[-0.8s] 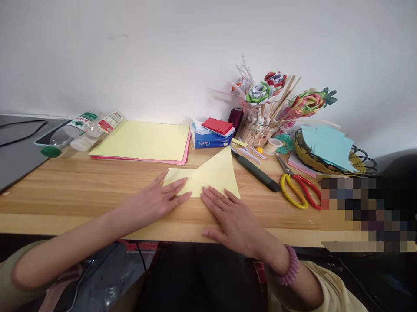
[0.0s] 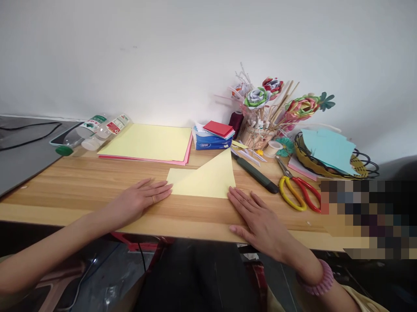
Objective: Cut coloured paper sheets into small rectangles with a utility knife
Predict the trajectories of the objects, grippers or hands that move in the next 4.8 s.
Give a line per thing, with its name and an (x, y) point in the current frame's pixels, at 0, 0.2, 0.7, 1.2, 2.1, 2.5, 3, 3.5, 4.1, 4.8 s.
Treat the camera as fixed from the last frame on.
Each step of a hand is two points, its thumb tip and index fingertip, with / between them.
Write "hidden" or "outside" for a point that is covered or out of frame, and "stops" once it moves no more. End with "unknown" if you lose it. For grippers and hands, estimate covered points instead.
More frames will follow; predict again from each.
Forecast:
large folded yellow paper sheet: (208, 179) (210, 179) (204, 188) (213, 211) (222, 188) (220, 184) (217, 180) stops
dark green utility knife: (255, 172) (255, 172) (254, 170) (250, 170) (286, 228) (290, 274) (288, 270) (287, 268) (284, 267) (285, 263)
left hand: (150, 196)/(172, 193) (151, 197)/(173, 194) (162, 211)/(184, 219) (208, 245)/(229, 228) (238, 194)/(232, 177) (236, 194)/(242, 187) (249, 202)/(239, 183) stops
right hand: (231, 226)/(228, 193) (236, 224)/(236, 193) (262, 183)/(261, 169) (260, 181)/(258, 171) (300, 258)/(297, 224) outside/(292, 269) (316, 304)/(294, 262) (312, 302)/(293, 262) (308, 302)/(289, 260) (313, 295)/(291, 254)

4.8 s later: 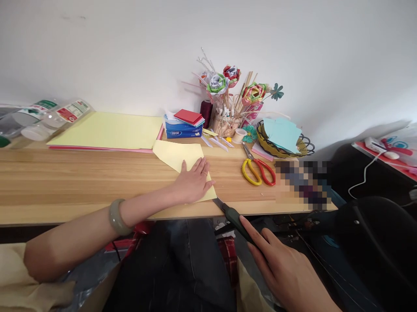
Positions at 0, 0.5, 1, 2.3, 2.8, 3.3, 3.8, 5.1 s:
dark green utility knife: (240, 224) (239, 221) (237, 214) (232, 200) (229, 192) (227, 186) (222, 175) (222, 148)
left hand: (213, 180)/(209, 164) (213, 180)/(209, 164) (214, 181)/(209, 164) (206, 173)/(204, 160) stops
right hand: (256, 242)/(243, 216) (256, 239)/(242, 213) (252, 230)/(240, 207) (246, 212)/(236, 195) (242, 201)/(232, 186) (236, 193)/(228, 179) (230, 183)/(223, 169) (214, 161)/(213, 147)

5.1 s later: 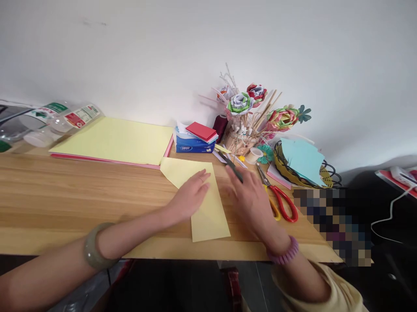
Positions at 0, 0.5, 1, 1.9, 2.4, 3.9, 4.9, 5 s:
large folded yellow paper sheet: (197, 189) (201, 197) (201, 201) (206, 216) (205, 232) (215, 217) (189, 214) (185, 210)
narrow yellow paper strip: hidden hidden (370, 153) (321, 164) stops
left hand: (206, 182)/(209, 174) (190, 187)/(193, 175) (193, 192)/(197, 179) (204, 214)/(204, 190) (180, 190)/(180, 172) (187, 226)/(180, 237) (168, 204)/(173, 205) (159, 207)/(163, 198)

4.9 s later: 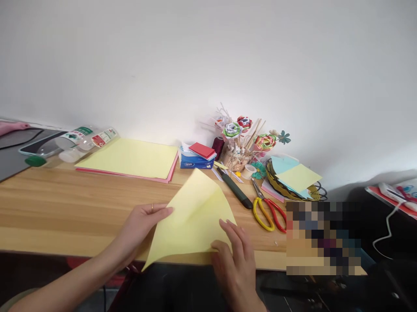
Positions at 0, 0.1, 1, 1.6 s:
large folded yellow paper sheet: (192, 218) (189, 217) (193, 229) (198, 240)
left hand: (177, 208)/(179, 212) (168, 212)/(169, 207) (202, 248)/(206, 219) (174, 238)/(190, 222)
right hand: (223, 246)/(213, 248) (224, 247)/(214, 250) (207, 255)/(207, 218) (221, 250)/(214, 223)

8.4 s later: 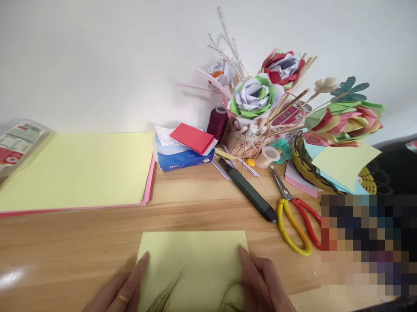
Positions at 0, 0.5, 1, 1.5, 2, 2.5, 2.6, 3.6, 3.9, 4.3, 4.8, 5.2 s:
large folded yellow paper sheet: hidden hidden (196, 271) (194, 270) (195, 273) (194, 268) (193, 268) (191, 271) (188, 261) (188, 270) (197, 273) (232, 269)

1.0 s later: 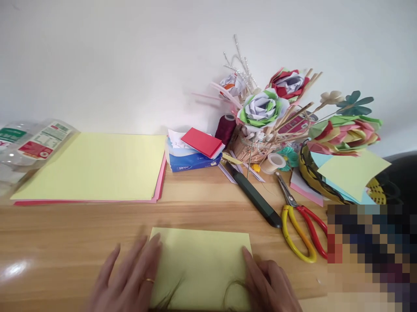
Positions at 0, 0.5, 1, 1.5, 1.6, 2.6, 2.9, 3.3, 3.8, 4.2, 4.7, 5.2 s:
large folded yellow paper sheet: (201, 269) (198, 268) (199, 270) (199, 266) (198, 266) (196, 267) (193, 258) (193, 266) (202, 270) (236, 267) (179, 271) (188, 266)
left hand: (150, 278)/(162, 251) (185, 275)/(205, 255) (183, 271)/(205, 257) (182, 272)/(199, 253) (184, 270)/(203, 252) (198, 289)/(214, 260) outside/(232, 283) outside/(164, 297) outside/(153, 298) outside/(152, 292) outside/(204, 297) outside/(195, 297)
right hand: (251, 275)/(243, 249) (252, 278)/(241, 249) (266, 290)/(252, 258) outside/(192, 250) outside/(205, 254) (203, 288)/(228, 237) (226, 272)/(229, 236) (207, 284)/(231, 235) outside/(151, 308) outside outside/(201, 308) outside/(234, 299)

